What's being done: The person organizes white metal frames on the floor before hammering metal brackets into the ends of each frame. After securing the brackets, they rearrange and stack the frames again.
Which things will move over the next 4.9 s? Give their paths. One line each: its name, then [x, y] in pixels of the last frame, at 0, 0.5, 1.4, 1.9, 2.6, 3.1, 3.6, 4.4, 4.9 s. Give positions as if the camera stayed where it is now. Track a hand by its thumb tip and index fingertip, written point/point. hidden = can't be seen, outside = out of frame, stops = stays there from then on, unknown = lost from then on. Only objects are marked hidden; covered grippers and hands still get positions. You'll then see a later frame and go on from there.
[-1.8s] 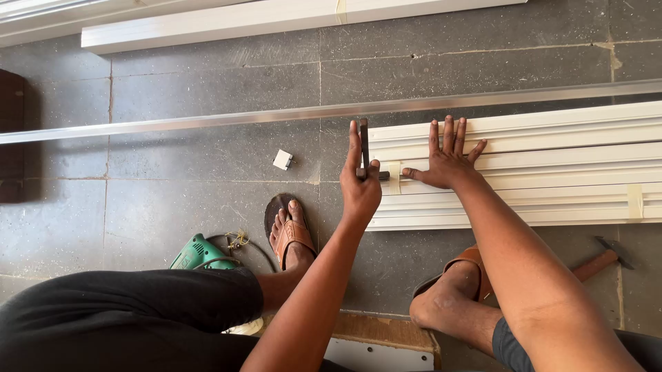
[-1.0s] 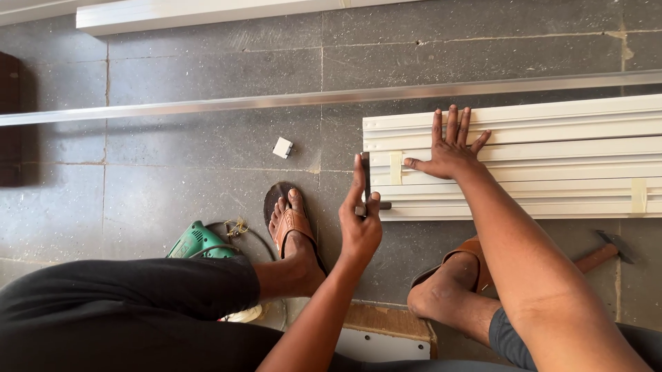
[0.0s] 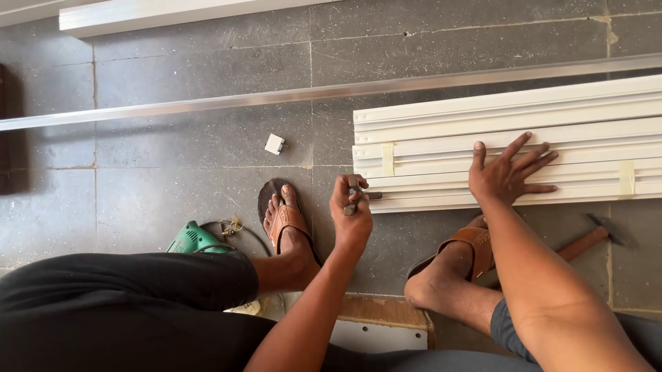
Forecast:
T-shaped metal marking gauge: [357, 194] [353, 197] [205, 200] [206, 209] stops
taped white metal frame bundle marked 9: [517, 187] [517, 187] [517, 187] [634, 190] outside outside [449, 105] [574, 200] [576, 206]
taped white metal frame bundle marked 6: [509, 150] [509, 150] [509, 150] [509, 150] [509, 150] [509, 150] [509, 150] [509, 150] [618, 155]
left hand: [360, 199]/[361, 187] [356, 202]/[362, 191] [224, 162]/[207, 160] [393, 203]/[398, 180] [380, 221]/[382, 178] outside [116, 13]/[127, 23] [370, 184]/[356, 177] [386, 169]/[365, 161]
right hand: [476, 144]/[530, 134] [475, 146]/[531, 137] [478, 144]/[533, 133] [503, 148]/[556, 151] [653, 148]/[620, 142] outside [536, 154]/[554, 100] [494, 184]/[513, 163] [531, 157]/[559, 168]

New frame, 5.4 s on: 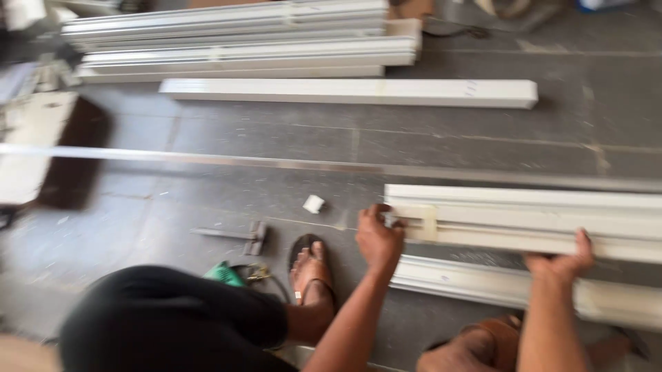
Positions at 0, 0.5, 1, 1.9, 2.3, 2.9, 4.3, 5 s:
taped white metal frame bundle marked 6: [522, 231] [527, 274] [478, 136] [557, 238] [552, 246] [556, 251] stops
taped white metal frame bundle marked 2: [522, 202] [522, 202] [522, 202] [522, 202] [522, 202] [604, 205] [450, 85] [500, 210]
left hand: [399, 223]/[387, 212] [512, 296]/[504, 285] [351, 43]/[335, 46] [407, 218]/[408, 210] [378, 223]/[362, 210] [410, 207]/[416, 173] outside [386, 200]/[392, 199]
right hand: [583, 232]/[569, 218] [520, 163]/[538, 150] [528, 216]/[548, 167] [463, 252]/[462, 201] [485, 254]/[474, 225] [494, 232]/[501, 220] [484, 158]/[506, 126] [450, 219]/[441, 183]

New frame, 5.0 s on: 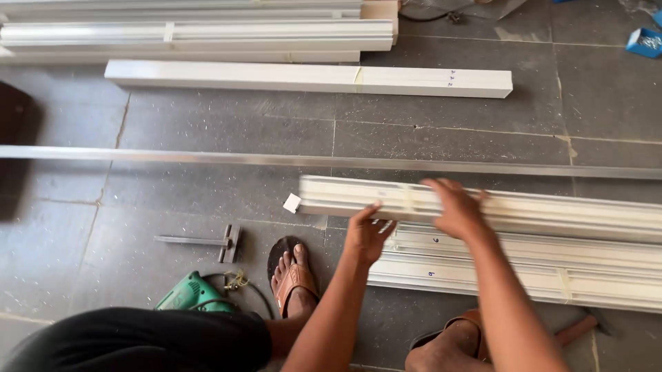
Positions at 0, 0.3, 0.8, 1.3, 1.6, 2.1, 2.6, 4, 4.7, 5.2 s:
taped white metal frame bundle marked 9: [533, 283] [533, 283] [522, 289] [500, 267] [499, 256] [496, 238] [462, 216] stops
taped white metal frame bundle marked 6: [528, 252] [528, 252] [521, 250] [503, 228] [499, 211] [492, 195] [463, 191] stops
taped white metal frame bundle marked 2: [486, 210] [515, 215] [493, 198] stops
small metal bracket: [292, 203] [292, 203] [292, 203] [292, 203] [292, 203] [313, 200] [377, 205] [377, 186] [376, 181] [381, 182]
wooden-handled hammer: [575, 331] [575, 331] [575, 331] [575, 331] [575, 331] [575, 331] [575, 331] [575, 331] [584, 363] [509, 295]
left hand: [369, 205]/[373, 201] [370, 204]/[356, 196] [393, 293]/[377, 217] [342, 213]/[334, 181] [334, 225]/[320, 206] [313, 209]/[309, 189] [384, 215]/[384, 203] [385, 195]/[388, 183] stops
right hand: [436, 221]/[425, 183] [489, 227]/[479, 195] [442, 302]/[426, 229] [436, 281]/[425, 211] [440, 275]/[426, 206] [423, 266]/[429, 198] [433, 255]/[437, 200] [518, 323]/[510, 279] [548, 369]/outside [544, 318]/[546, 314]

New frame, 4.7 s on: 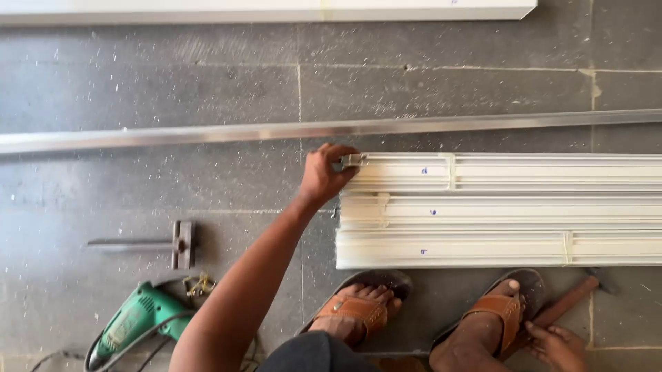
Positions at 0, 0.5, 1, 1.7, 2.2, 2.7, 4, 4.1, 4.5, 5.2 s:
wooden-handled hammer: [559, 308] [501, 268] [411, 205] [403, 205] [393, 204] [406, 227] [414, 233] [413, 232] [413, 232] [392, 212]
left hand: [357, 167]/[357, 152] [360, 169]/[360, 155] [360, 170]/[359, 155] [361, 170]/[360, 155] [360, 171]/[358, 154] [361, 169]/[359, 154] [360, 180]/[359, 164] stops
right hand: [526, 318]/[530, 325] [531, 283]/[532, 275] [399, 213]/[396, 202] [397, 216]/[408, 218] [390, 215]/[398, 214] [400, 239]/[409, 242] [407, 245]/[419, 251] [407, 245]/[419, 251] [406, 245]/[417, 251] [389, 224]/[399, 229]

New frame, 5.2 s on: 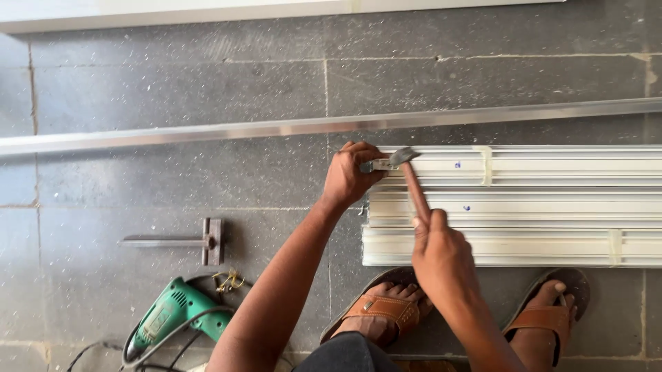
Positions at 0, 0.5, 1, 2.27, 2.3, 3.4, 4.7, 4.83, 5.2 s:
small metal bracket: [380, 164] [380, 166] [380, 174] [381, 181] [381, 181] [385, 187] [380, 196] stops
wooden-handled hammer: [422, 209] [439, 220] [440, 231] [441, 229] [441, 229] [433, 236] [444, 236] stops
left hand: [384, 174]/[384, 157] [384, 175]/[383, 157] [387, 181]/[385, 163] [385, 190]/[385, 174] [385, 190]/[385, 174] [384, 196]/[384, 181] [378, 204]/[379, 188] stops
right hand: [417, 221]/[428, 226] [430, 237]/[441, 242] [432, 242]/[447, 247] [433, 244]/[446, 249] [433, 244]/[446, 249] [425, 248]/[435, 255] [436, 246]/[447, 256] stops

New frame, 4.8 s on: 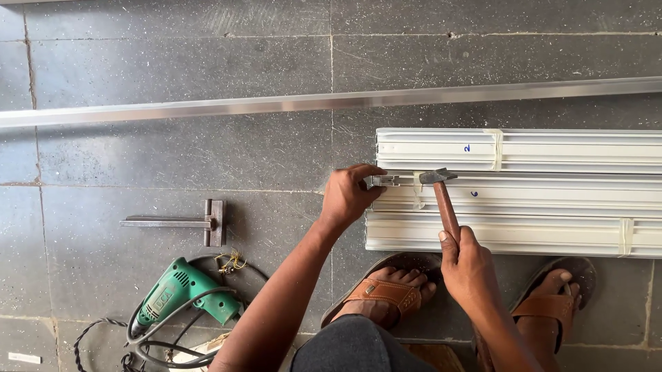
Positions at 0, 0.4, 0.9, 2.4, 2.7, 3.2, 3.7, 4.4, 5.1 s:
small metal bracket: [383, 181] [381, 180] [380, 182] [387, 192] [385, 194] [382, 194] [382, 193] [380, 192] [378, 205]
wooden-handled hammer: [450, 223] [447, 223] [421, 229] [445, 224] [445, 228] [443, 226] [440, 226] [427, 244] [440, 248]
left hand: [384, 188]/[385, 172] [383, 187]/[383, 172] [383, 188]/[383, 174] [393, 198]/[390, 181] [384, 201]/[384, 183] [381, 202]/[382, 184] [383, 200]/[384, 183] [384, 199]/[383, 182] [383, 211]/[377, 206]
right hand: [441, 233]/[452, 245] [440, 234]/[450, 245] [418, 242]/[428, 251] [437, 236]/[449, 246] [437, 239]/[449, 249] [436, 240]/[447, 252] [434, 240]/[443, 253] [419, 256]/[432, 264] [432, 258]/[434, 267]

